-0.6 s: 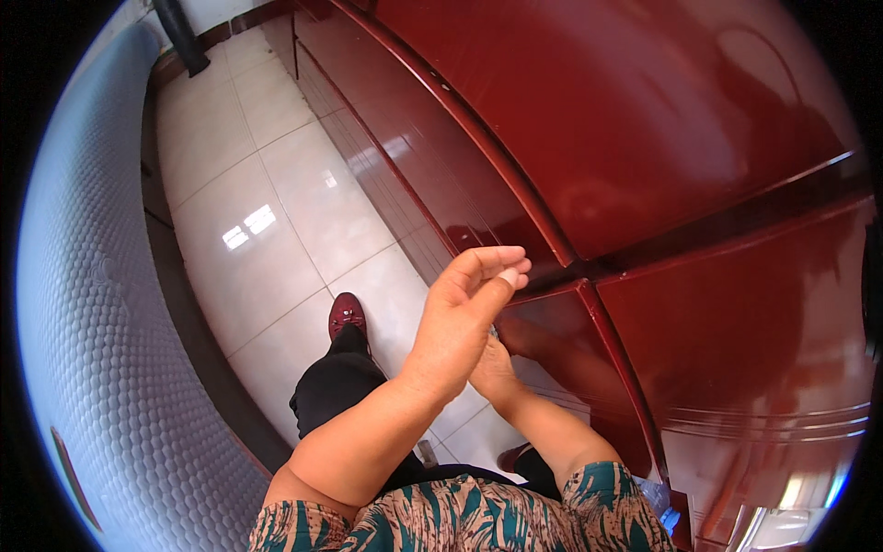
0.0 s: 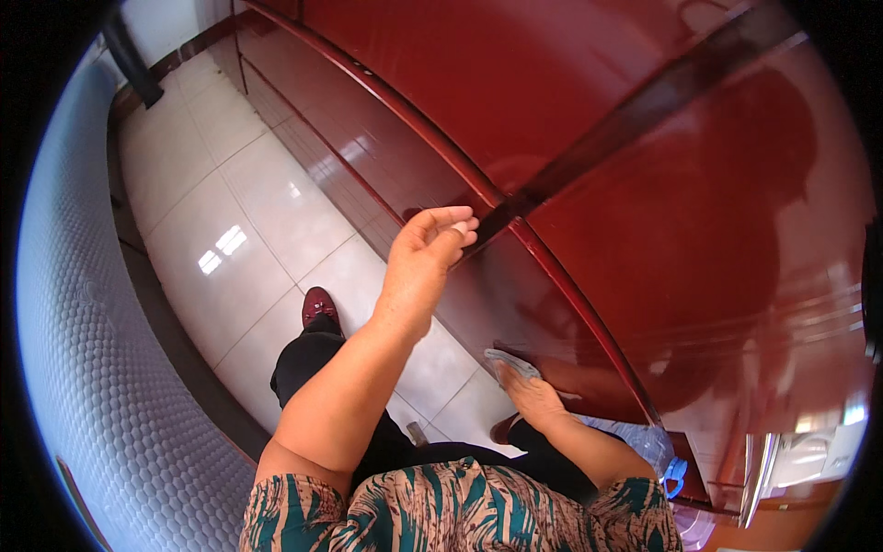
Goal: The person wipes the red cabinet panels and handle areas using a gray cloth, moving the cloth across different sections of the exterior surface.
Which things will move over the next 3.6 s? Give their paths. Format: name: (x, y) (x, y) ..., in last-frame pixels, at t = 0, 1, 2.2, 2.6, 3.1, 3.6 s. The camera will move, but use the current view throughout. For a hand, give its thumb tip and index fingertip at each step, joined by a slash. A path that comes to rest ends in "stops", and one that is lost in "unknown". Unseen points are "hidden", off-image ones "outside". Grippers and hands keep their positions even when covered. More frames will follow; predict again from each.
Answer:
gray cloth: (512, 363) (515, 395) (433, 202) (425, 199) (315, 111) (392, 143)
left hand: (467, 226)/(471, 213) (507, 374)/(524, 372) (415, 207)/(425, 180) (441, 224)/(409, 184) (331, 124)/(308, 108) (412, 173)/(377, 138)
right hand: (518, 389)/(502, 368) (532, 394)/(529, 371) (631, 452)/(637, 442) (616, 442)/(619, 436) (620, 438)/(620, 431) (624, 441)/(625, 434)

